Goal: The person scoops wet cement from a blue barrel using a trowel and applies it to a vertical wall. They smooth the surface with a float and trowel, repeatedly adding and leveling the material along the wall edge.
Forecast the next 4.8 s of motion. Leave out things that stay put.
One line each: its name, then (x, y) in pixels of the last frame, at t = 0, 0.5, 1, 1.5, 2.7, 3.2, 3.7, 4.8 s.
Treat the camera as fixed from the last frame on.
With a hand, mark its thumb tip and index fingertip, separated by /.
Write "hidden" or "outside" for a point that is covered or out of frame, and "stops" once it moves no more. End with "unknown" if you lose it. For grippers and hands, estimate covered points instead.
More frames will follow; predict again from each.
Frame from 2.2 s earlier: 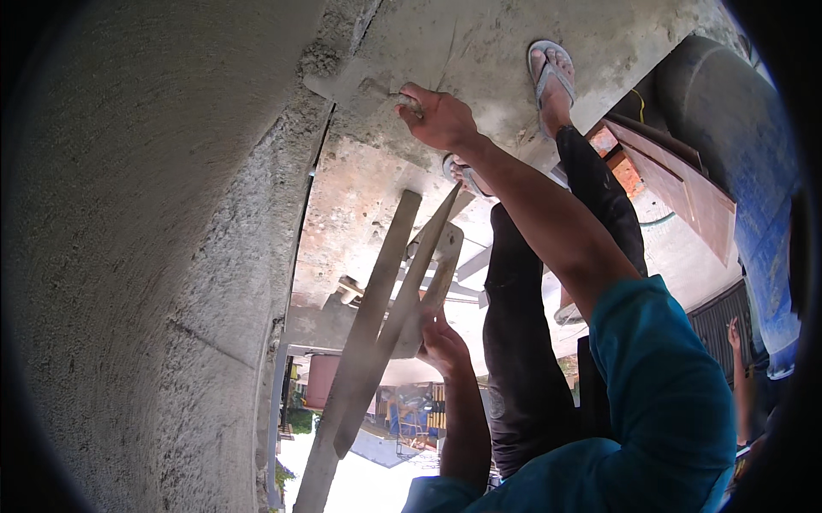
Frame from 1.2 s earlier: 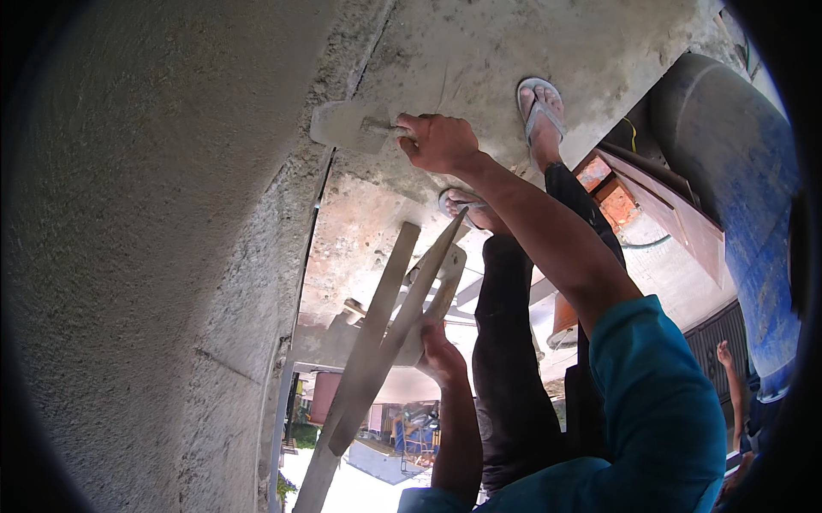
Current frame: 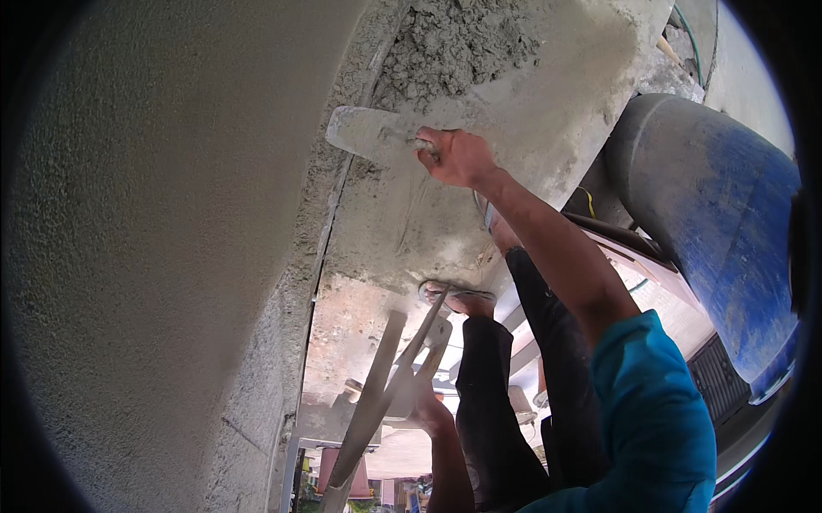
metal trowel with wooden handle: (381, 136) (408, 56) (373, 69) (358, 86) (566, 198) (572, 214) (540, 154) (518, 118)
long plastering float: (408, 366) (416, 366) (400, 373) (394, 384) (356, 427) (375, 438) (342, 367) (327, 345)
left hand: (417, 378)/(410, 372) (411, 378)/(403, 373) (422, 383)/(411, 376) (417, 385)/(402, 376) (368, 389)/(360, 372) (397, 380)/(374, 369) (360, 350)/(348, 344) (429, 347)/(425, 351)
right hand: (421, 156)/(425, 141) (411, 70)/(404, 85) (373, 80)/(364, 98) (356, 97)/(349, 112) (558, 225)/(566, 198) (558, 255)/(569, 235) (540, 187)/(546, 174) (594, 317)/(596, 316)

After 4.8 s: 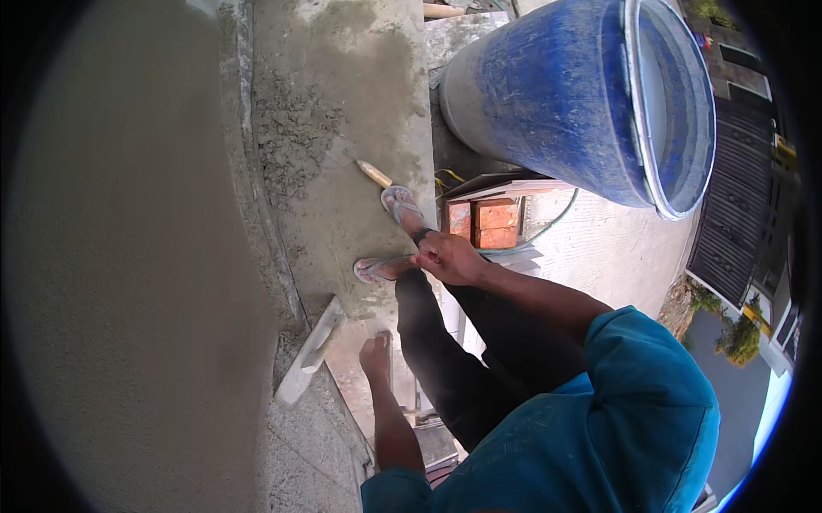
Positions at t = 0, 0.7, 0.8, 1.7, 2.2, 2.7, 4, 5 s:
left hand: (381, 336)/(384, 341) (419, 167)/(394, 156) (572, 58)/(533, 25) outside outside (306, 290)/(309, 291) (391, 344)/(379, 343) (417, 380)/(416, 384)
right hand: (418, 261)/(429, 258) (624, 129)/(632, 118) (612, 154)/(616, 140) (512, 22)/(506, 19) (640, 88)/(624, 86) (629, 116)/(623, 111) (623, 81)/(619, 80) (387, 154)/(393, 142)

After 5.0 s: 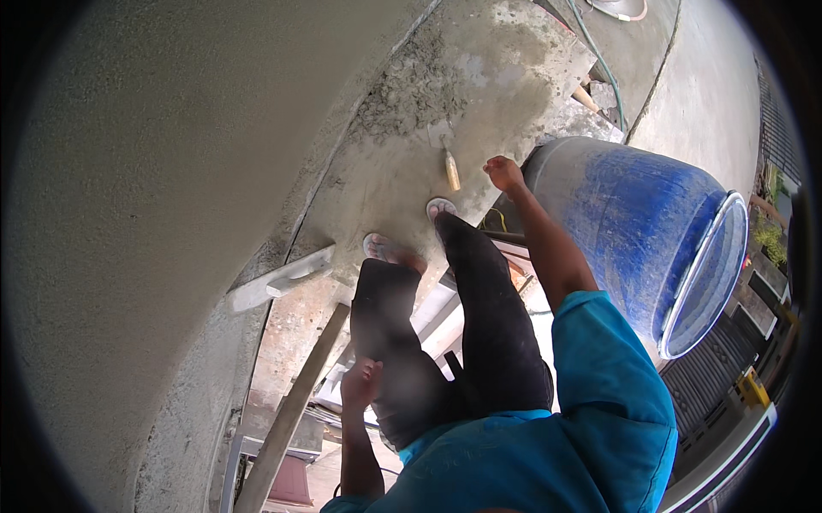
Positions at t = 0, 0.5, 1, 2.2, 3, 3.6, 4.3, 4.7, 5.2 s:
metal trowel with wooden handle: (446, 151) (460, 132) (439, 107) (446, 98) (444, 97) (343, 193) (419, 112) (425, 126) (367, 149)
left hand: (379, 365)/(372, 368) (313, 270)/(309, 271) (286, 290)/(281, 292) (206, 328)/(201, 322) (215, 323)/(200, 329) (232, 339)/(216, 344) (247, 365)/(234, 364) (236, 346)/(225, 345) (236, 360)/(223, 355)
right hand: (482, 166)/(490, 162) (460, 161)/(471, 152) (437, 123)/(441, 121) (448, 120)/(459, 118) (446, 114)/(456, 120) (374, 209)/(378, 207) (429, 115)/(431, 125) (428, 130)/(437, 138) (408, 147)/(418, 150)

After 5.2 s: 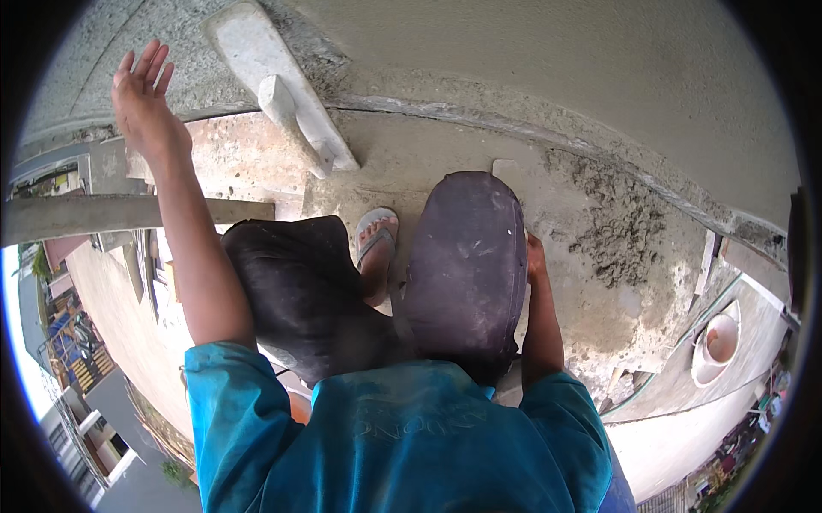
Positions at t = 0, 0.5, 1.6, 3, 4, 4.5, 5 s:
metal trowel with wooden handle: (510, 177) (593, 245) hidden hidden (566, 225) stops
orange bucket with wire handle: hidden (279, 439) (279, 439) (279, 439) (202, 395) (215, 390) (674, 373)
left hand: (125, 78)/(136, 57) (242, 278)/(236, 270) (239, 277)/(236, 263) (336, 436)/(318, 426) (335, 446)/(334, 434) (264, 419)/(258, 411) (309, 300)/(326, 295)
right hand: (526, 228)/(523, 240) (608, 241)/(593, 242) (467, 196)/(510, 162) (248, 427)/(234, 406) (225, 455)/(232, 451) (207, 447)/(227, 452) (611, 460)/(593, 455)

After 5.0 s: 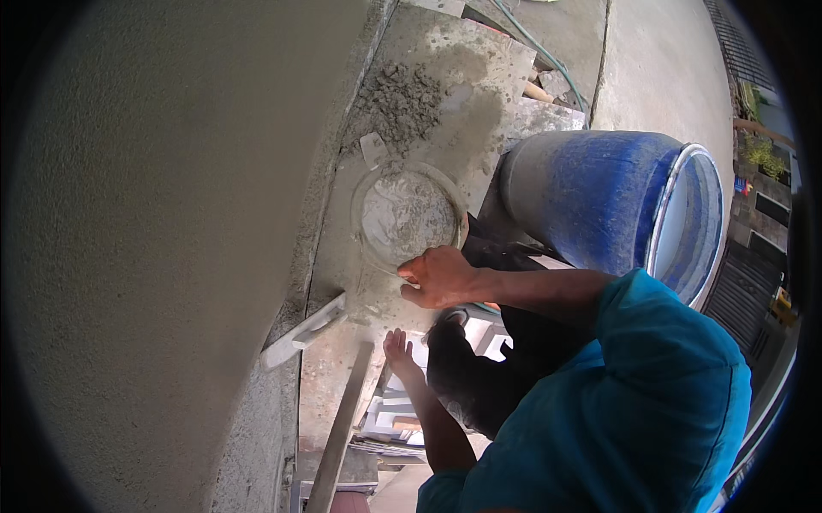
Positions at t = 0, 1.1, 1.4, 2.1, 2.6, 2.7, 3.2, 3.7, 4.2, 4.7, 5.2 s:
orange bucket with wire handle: (408, 219) (402, 97) (433, 63) (461, 35) (463, 56) (458, 47) (552, 67) (558, 79) stops
left hand: (386, 341)/(392, 330) (364, 85)/(362, 95) (432, 50)/(388, 37) (467, 16)/(446, 7) (468, 28)/(446, 17) (457, 18)/(438, 17) (389, 143)/(385, 151) (366, 262)/(363, 265) (409, 323)/(417, 330) (419, 382)/(412, 380) (439, 378)/(443, 375)
right hand: (410, 288)/(423, 281) (431, 90)/(450, 95) (471, 84)/(480, 94) (482, 73)/(480, 89) (479, 78)/(479, 90) (480, 72)/(482, 83) (557, 67)/(558, 71) (529, 95)/(545, 92) (447, 192)/(450, 182) (390, 317)/(387, 313) (436, 292)/(434, 287)

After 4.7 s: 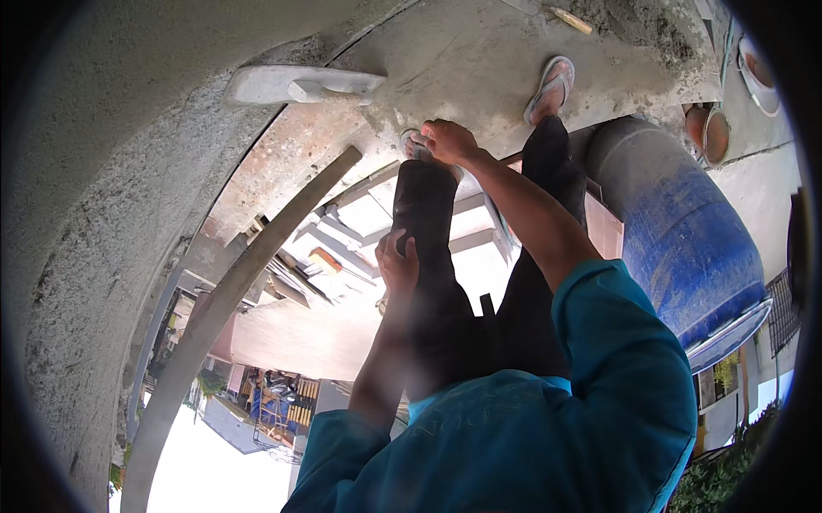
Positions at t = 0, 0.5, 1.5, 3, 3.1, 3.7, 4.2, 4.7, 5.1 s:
metal trowel with wooden handle: (555, 13) (555, 13) (547, 7) (594, 13) (617, 26) (656, 54) (612, 40) (636, 96) (632, 43)
left hand: (409, 239)/(401, 230) (427, 248)/(429, 247) (435, 231)/(422, 237) (366, 68)/(358, 67) (358, 72)/(353, 75) outside outside (508, 32)/(504, 25) (512, 18)/(506, 10)
right hand: (430, 141)/(428, 135) (496, 159)/(495, 152) (561, 37)/(564, 27) (592, 24)/(581, 25) (620, 43)/(607, 39) (620, 61)/(628, 61) (596, 61)/(606, 60) (617, 91)/(615, 95) (615, 61)/(623, 63)

